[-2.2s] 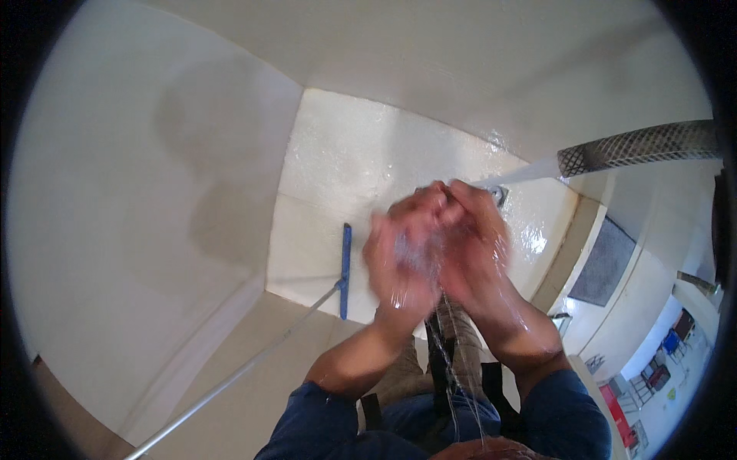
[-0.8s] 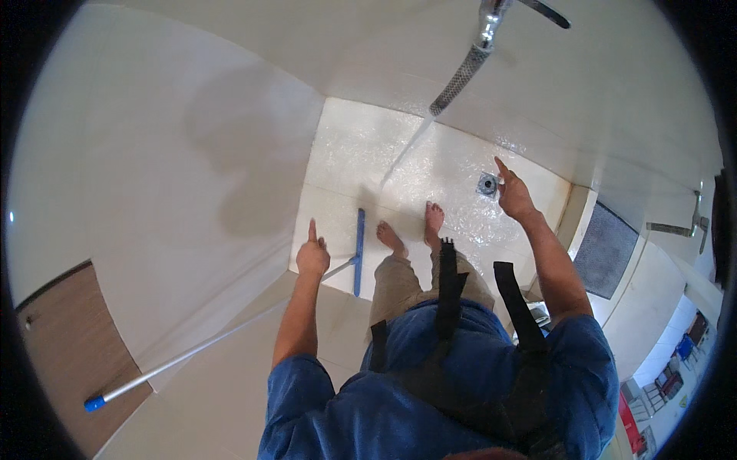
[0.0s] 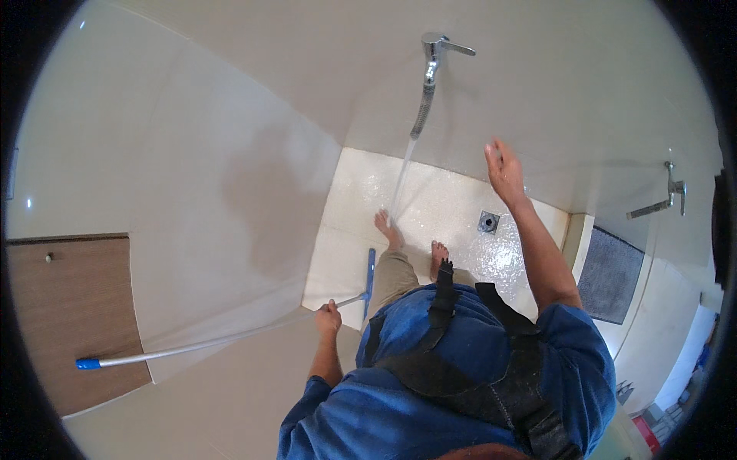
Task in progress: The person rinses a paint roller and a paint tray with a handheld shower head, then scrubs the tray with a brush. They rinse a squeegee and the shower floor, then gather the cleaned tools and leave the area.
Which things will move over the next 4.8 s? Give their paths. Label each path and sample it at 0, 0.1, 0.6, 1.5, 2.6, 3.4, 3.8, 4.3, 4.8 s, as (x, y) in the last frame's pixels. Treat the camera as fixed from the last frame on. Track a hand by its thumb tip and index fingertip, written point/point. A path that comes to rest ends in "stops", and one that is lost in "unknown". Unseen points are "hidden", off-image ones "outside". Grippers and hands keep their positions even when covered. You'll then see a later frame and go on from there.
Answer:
chrome faucet lever: (454, 47) (454, 47) (469, 54) (512, 65) (512, 65) (512, 65) (512, 65) hidden hidden
left hand: (335, 300)/(335, 308) (335, 292)/(335, 297) (331, 286)/(330, 290) (447, 240)/(431, 231) (642, 316)/(677, 278) (675, 276)/(683, 246) (678, 246)/(673, 263) (593, 300)/(588, 288) (588, 305)/(581, 298)
right hand: (488, 149)/(494, 138) (477, 102)/(494, 77) (457, 68)/(465, 49) (498, 336)/(499, 337) (605, 325)/(604, 320) (656, 277)/(653, 281) (604, 287)/(599, 293) (545, 354)/(538, 353) (545, 358)/(532, 356)

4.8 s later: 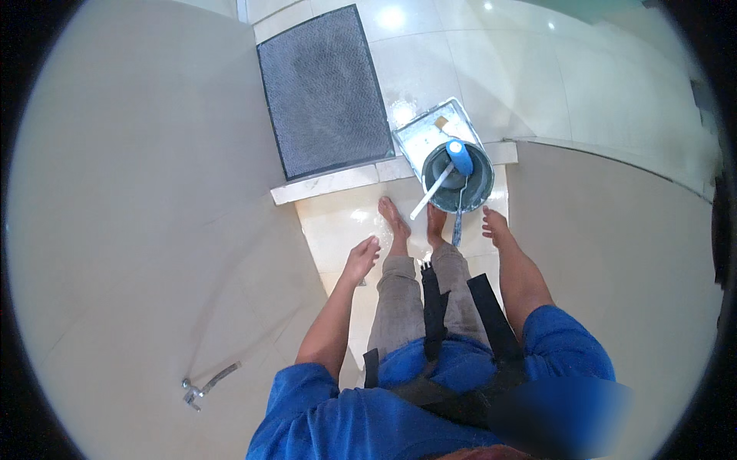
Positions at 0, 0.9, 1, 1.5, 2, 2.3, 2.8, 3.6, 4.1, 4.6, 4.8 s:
white-stained paint tray with brush: (435, 138) (436, 149) (436, 149) (412, 156) (362, 153) (355, 147) (357, 144) (411, 141) (415, 143) (381, 149) (372, 155)
green bucket with blue roller and white pipe: (457, 177) (457, 176) (456, 175) (446, 164) (453, 164) (456, 173) (462, 190) (525, 206) (527, 191) (546, 174) (538, 185)
left hand: (376, 241)/(374, 237) (429, 184)/(428, 182) (430, 185)/(429, 182) (409, 184)/(410, 176) (347, 183)/(349, 176) (348, 179)/(349, 173) (387, 200)/(385, 201) (429, 194)/(428, 187) (414, 183)/(413, 171) (381, 189)/(381, 180) (373, 192)/(372, 184)
right hand: (485, 206)/(488, 211) (477, 210)/(477, 208) (479, 209)/(478, 206) (474, 203)/(474, 202) (471, 203)/(466, 200) (471, 209)/(465, 209) (491, 219)/(490, 227) (537, 234)/(533, 239) (539, 219)/(534, 221) (543, 204)/(539, 202) (536, 210)/(532, 207)

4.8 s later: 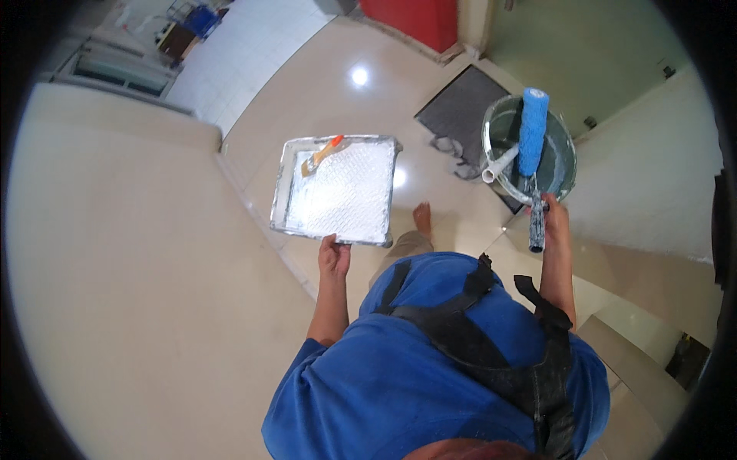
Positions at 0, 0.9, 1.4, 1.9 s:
white-stained paint tray with brush: (336, 190) (334, 187) (332, 177) (327, 166)
green bucket with blue roller and white pipe: (529, 151) (528, 162) stops
left hand: (334, 233)/(335, 225) (335, 229)/(335, 222) (333, 218)/(333, 214) (330, 202)/(331, 196)
right hand: (544, 194)/(538, 198) (542, 207)/(534, 209) stops

